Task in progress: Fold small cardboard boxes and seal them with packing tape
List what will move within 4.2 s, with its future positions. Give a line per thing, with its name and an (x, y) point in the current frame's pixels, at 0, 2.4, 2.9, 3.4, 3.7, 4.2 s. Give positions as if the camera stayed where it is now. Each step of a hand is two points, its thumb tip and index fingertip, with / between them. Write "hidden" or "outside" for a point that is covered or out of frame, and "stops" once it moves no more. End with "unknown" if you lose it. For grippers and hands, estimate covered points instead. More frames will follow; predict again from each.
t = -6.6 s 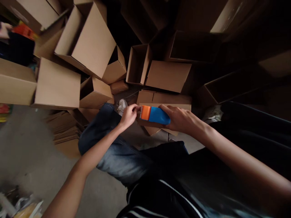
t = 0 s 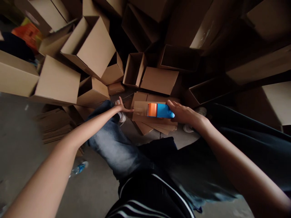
left hand: (133, 111)/(122, 98) (133, 100)/(141, 103) unknown

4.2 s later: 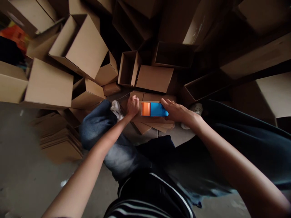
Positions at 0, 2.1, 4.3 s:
blue and orange tape dispenser: (154, 109) (151, 110) (187, 109)
right hand: (167, 117)/(160, 106) (163, 114)/(158, 106) (204, 119)/(199, 111)

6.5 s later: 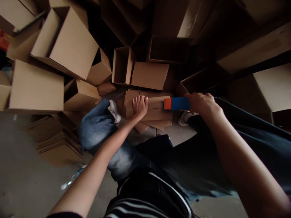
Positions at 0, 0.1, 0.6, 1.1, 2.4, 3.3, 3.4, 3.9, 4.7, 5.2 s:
blue and orange tape dispenser: (177, 104) (177, 104) (177, 104) (176, 104) (175, 104) (158, 108) (158, 108) (159, 108) (162, 109) (198, 108)
small narrow cardboard box: (147, 109) (147, 109) (146, 108) (145, 108) (146, 109) (132, 110) stops
left hand: (146, 98)/(145, 98) (147, 98)/(146, 97) (152, 96)/(151, 97) (155, 95)/(156, 97) (150, 123)/(155, 98) (142, 99)/(145, 96) (144, 98)/(146, 97) (145, 98)/(148, 97) (147, 97)/(149, 97) (149, 97)/(149, 97)
right hand: (193, 106)/(186, 99) (193, 106)/(186, 100) (192, 106)/(186, 100) (189, 107)/(184, 100) (191, 110)/(183, 100) (171, 117)/(165, 105) (171, 117)/(165, 106) (168, 119)/(164, 106) (174, 115)/(168, 109) (221, 118)/(208, 108)

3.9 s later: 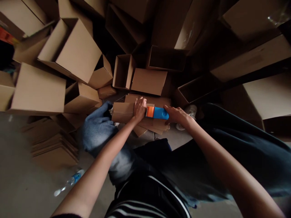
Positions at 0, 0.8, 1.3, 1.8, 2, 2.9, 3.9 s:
blue and orange tape dispenser: (157, 113) (161, 113) (195, 113) (188, 115) (186, 114) (172, 117) (172, 123)
left hand: (144, 103)/(147, 101) (147, 102)/(148, 102) (148, 102)/(148, 101) (151, 103)/(151, 100) (150, 102)/(152, 101) (160, 106)/(158, 102) (157, 107)/(156, 104)
right hand: (166, 123)/(162, 111) (172, 120)/(167, 114) (216, 123)/(204, 113) (204, 125)/(197, 114) (200, 124)/(195, 113) (180, 127)/(180, 116) (164, 118)/(163, 116)

